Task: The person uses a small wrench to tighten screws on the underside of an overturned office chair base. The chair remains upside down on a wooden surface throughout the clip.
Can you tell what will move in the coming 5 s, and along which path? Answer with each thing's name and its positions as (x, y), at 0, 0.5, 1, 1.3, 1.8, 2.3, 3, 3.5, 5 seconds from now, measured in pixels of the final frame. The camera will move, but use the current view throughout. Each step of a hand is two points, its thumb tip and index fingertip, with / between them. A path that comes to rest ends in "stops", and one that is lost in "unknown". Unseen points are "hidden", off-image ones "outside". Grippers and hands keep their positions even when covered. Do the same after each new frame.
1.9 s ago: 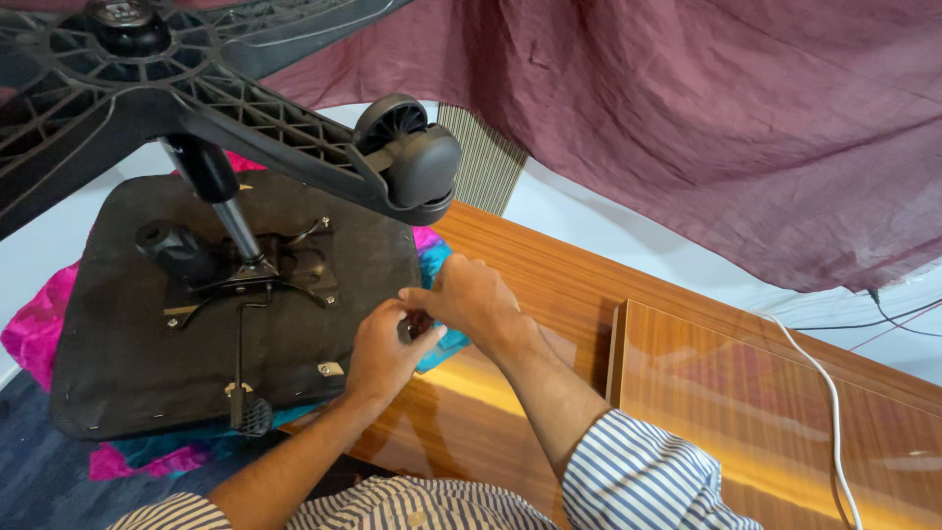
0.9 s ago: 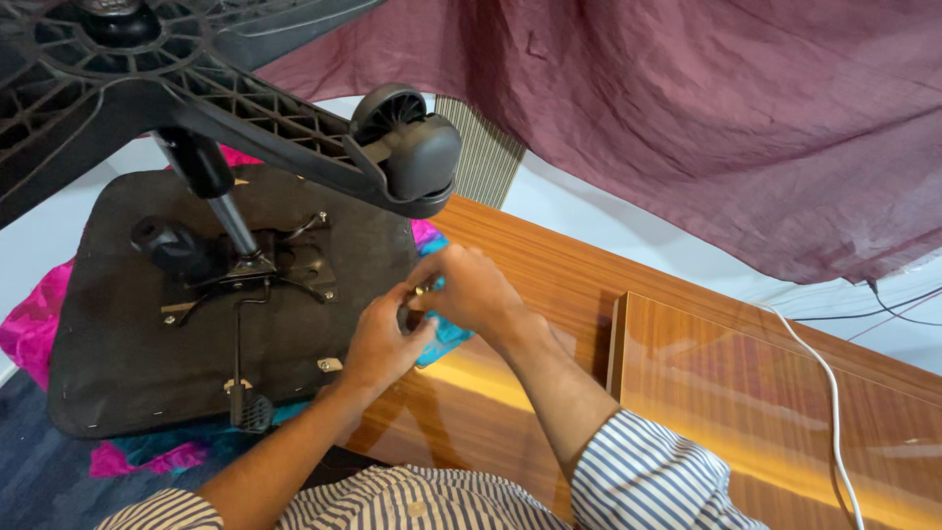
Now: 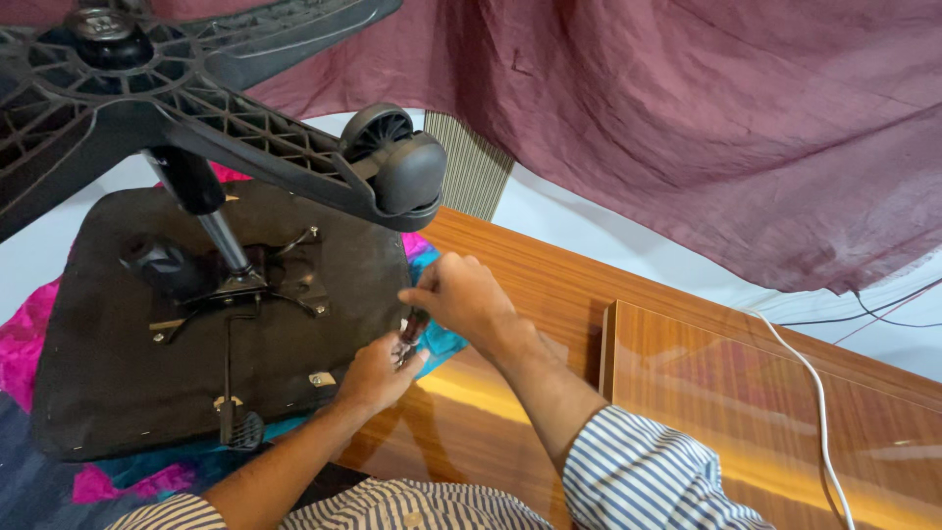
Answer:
left hand: (427, 353)/(415, 339) (411, 345)/(411, 344) (408, 351)/(410, 349) (423, 334)/(410, 320) (433, 333)/(417, 323) (427, 335)/(416, 320) (431, 338)/(424, 317) (425, 330)/(420, 301) (430, 332)/(424, 315)
right hand: (409, 299)/(424, 299) (399, 331)/(389, 311) (404, 325)/(397, 311) (398, 311)/(438, 317) (407, 309)/(415, 306) (399, 313)/(434, 315) (410, 328)/(403, 316) (409, 323)/(397, 309) (407, 324)/(410, 305)

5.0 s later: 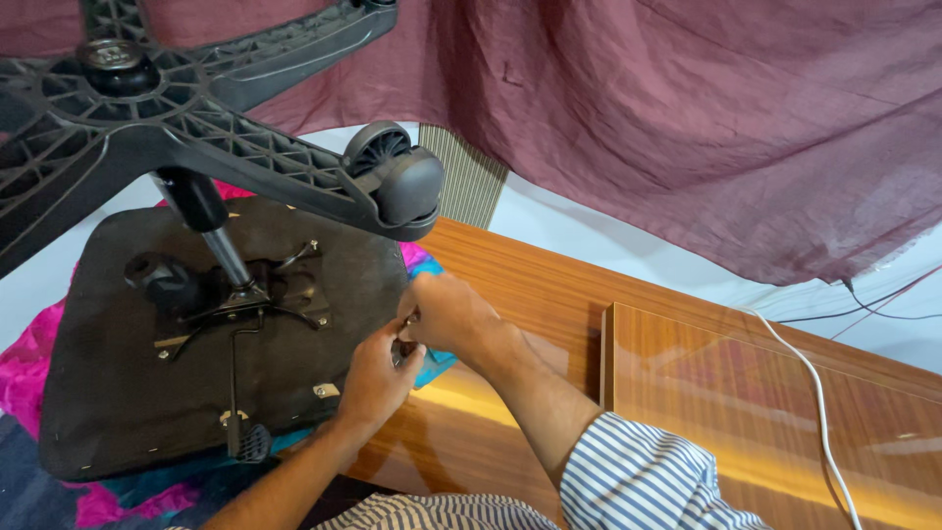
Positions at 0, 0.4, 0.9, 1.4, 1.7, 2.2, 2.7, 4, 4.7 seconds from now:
left hand: (425, 345)/(418, 329) (426, 342)/(419, 323) (426, 344)/(419, 330) (423, 338)/(414, 318) (429, 346)/(423, 332) (430, 347)/(422, 337) (427, 343)/(419, 324) (422, 341)/(416, 316) (417, 335)/(413, 307)
right hand: (402, 338)/(404, 320) (396, 326)/(397, 301) (393, 329)/(394, 310) (405, 337)/(387, 324) (405, 328)/(417, 307) (409, 319)/(409, 303) (405, 345)/(392, 322) (409, 332)/(391, 317) (398, 335)/(385, 322)

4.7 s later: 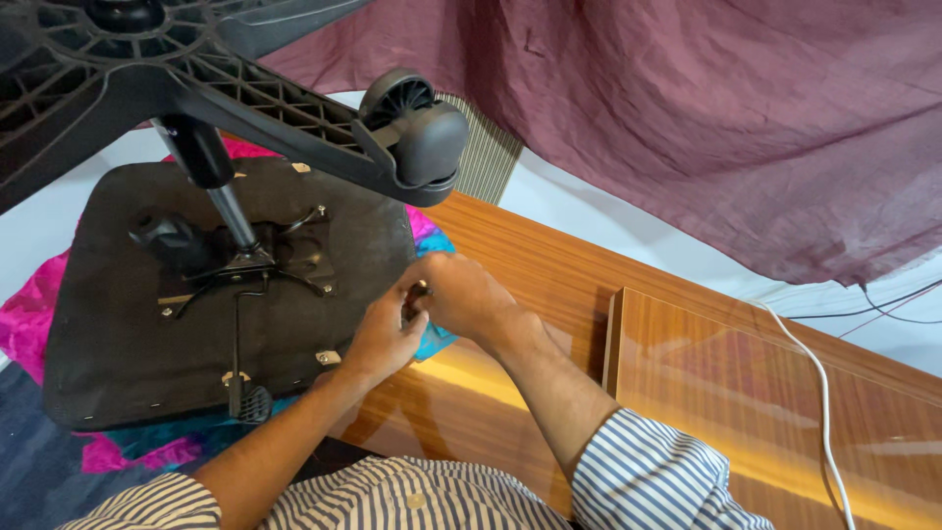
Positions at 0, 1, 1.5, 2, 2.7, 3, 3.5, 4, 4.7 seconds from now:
left hand: (430, 306)/(427, 278) (433, 319)/(423, 301) (438, 323)/(433, 293) (429, 317)/(434, 292) (436, 322)/(428, 304) (433, 322)/(425, 303) (434, 318)/(430, 299) (447, 324)/(429, 304) (432, 307)/(429, 284)
right hand: (413, 304)/(399, 290) (416, 290)/(425, 298) (432, 304)/(418, 293) (416, 311)/(397, 292) (405, 302)/(413, 291) (410, 289)/(423, 287) (422, 295)/(399, 288) (421, 273)/(446, 288) (411, 290)/(412, 248)

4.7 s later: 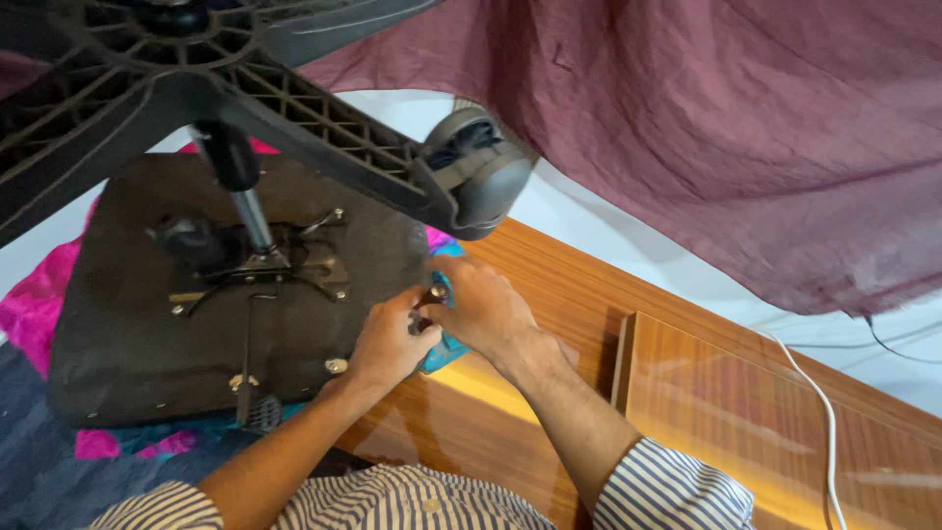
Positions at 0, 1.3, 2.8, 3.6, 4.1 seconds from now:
right hand: (424, 308)/(427, 265) (420, 314)/(410, 298) (416, 308)/(441, 307) (423, 315)/(425, 294) (423, 317)/(408, 300)

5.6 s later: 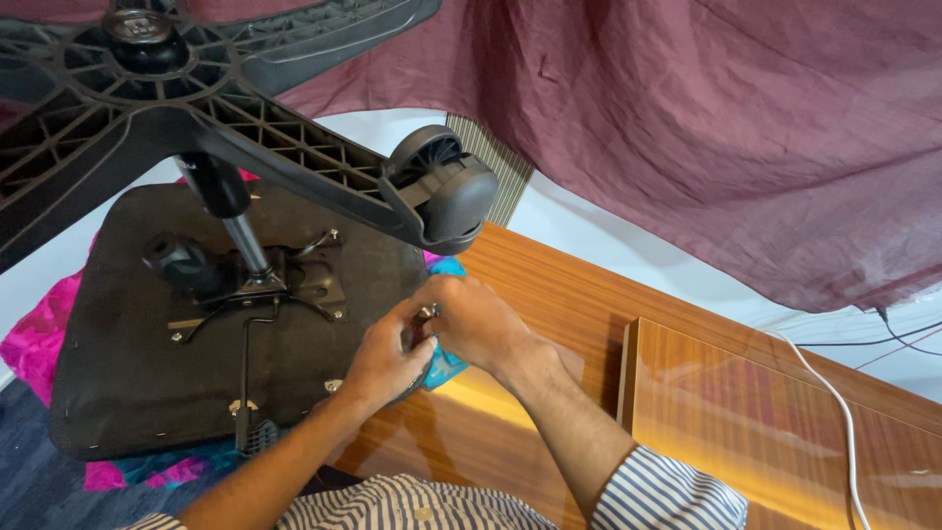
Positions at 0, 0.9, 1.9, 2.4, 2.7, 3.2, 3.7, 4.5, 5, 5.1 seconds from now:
small metal wrench: (421, 321) (431, 333) (433, 330) (430, 326) (430, 324) (427, 331) (426, 331) (435, 324) (443, 327) (453, 324)
left hand: (436, 341)/(434, 306) (448, 350)/(443, 334) (458, 349)/(446, 306) (444, 344)/(443, 305) (446, 350)/(437, 315) (448, 348)/(437, 326) (448, 351)/(444, 332) (457, 337)/(446, 322) (465, 342)/(459, 322) (462, 341)/(455, 320)
right hand: (418, 330)/(400, 310) (423, 303)/(451, 316) (434, 324)/(425, 313) (436, 327)/(413, 319) (430, 326)/(421, 317) (431, 331)/(410, 324) (416, 325)/(414, 316) (423, 312)/(437, 305) (446, 312)/(462, 310) (439, 322)/(439, 298)

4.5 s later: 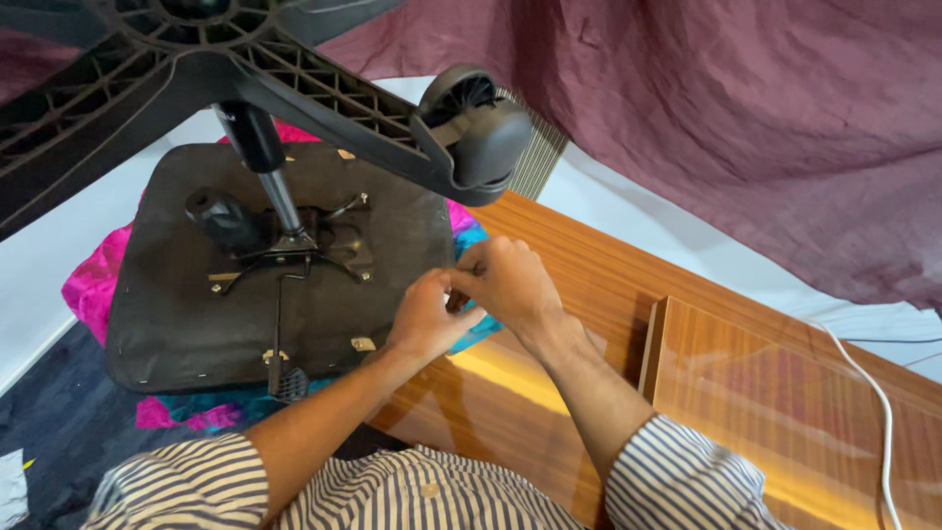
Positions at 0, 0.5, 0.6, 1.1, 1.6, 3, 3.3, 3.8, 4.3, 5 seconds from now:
small metal wrench: (459, 294) (468, 299) (477, 295) (466, 284) (470, 297) (455, 276) (453, 289) (458, 286) (451, 286) (457, 281)
left hand: (480, 310)/(471, 295) (488, 316)/(484, 296) (485, 314)/(480, 293) (476, 299)/(481, 270) (487, 322)/(480, 296) (469, 296)/(454, 261) (468, 304)/(468, 263) (473, 307)/(473, 277) (472, 310)/(462, 286) (476, 313)/(470, 289)
right hand: (449, 281)/(463, 275) (471, 283)/(487, 283) (464, 290)/(465, 267) (470, 282)/(453, 261) (465, 284)/(477, 284) (453, 287)/(470, 267) (457, 279)/(489, 278) (472, 300)/(451, 282) (455, 286)/(460, 271) (456, 296)/(457, 268)

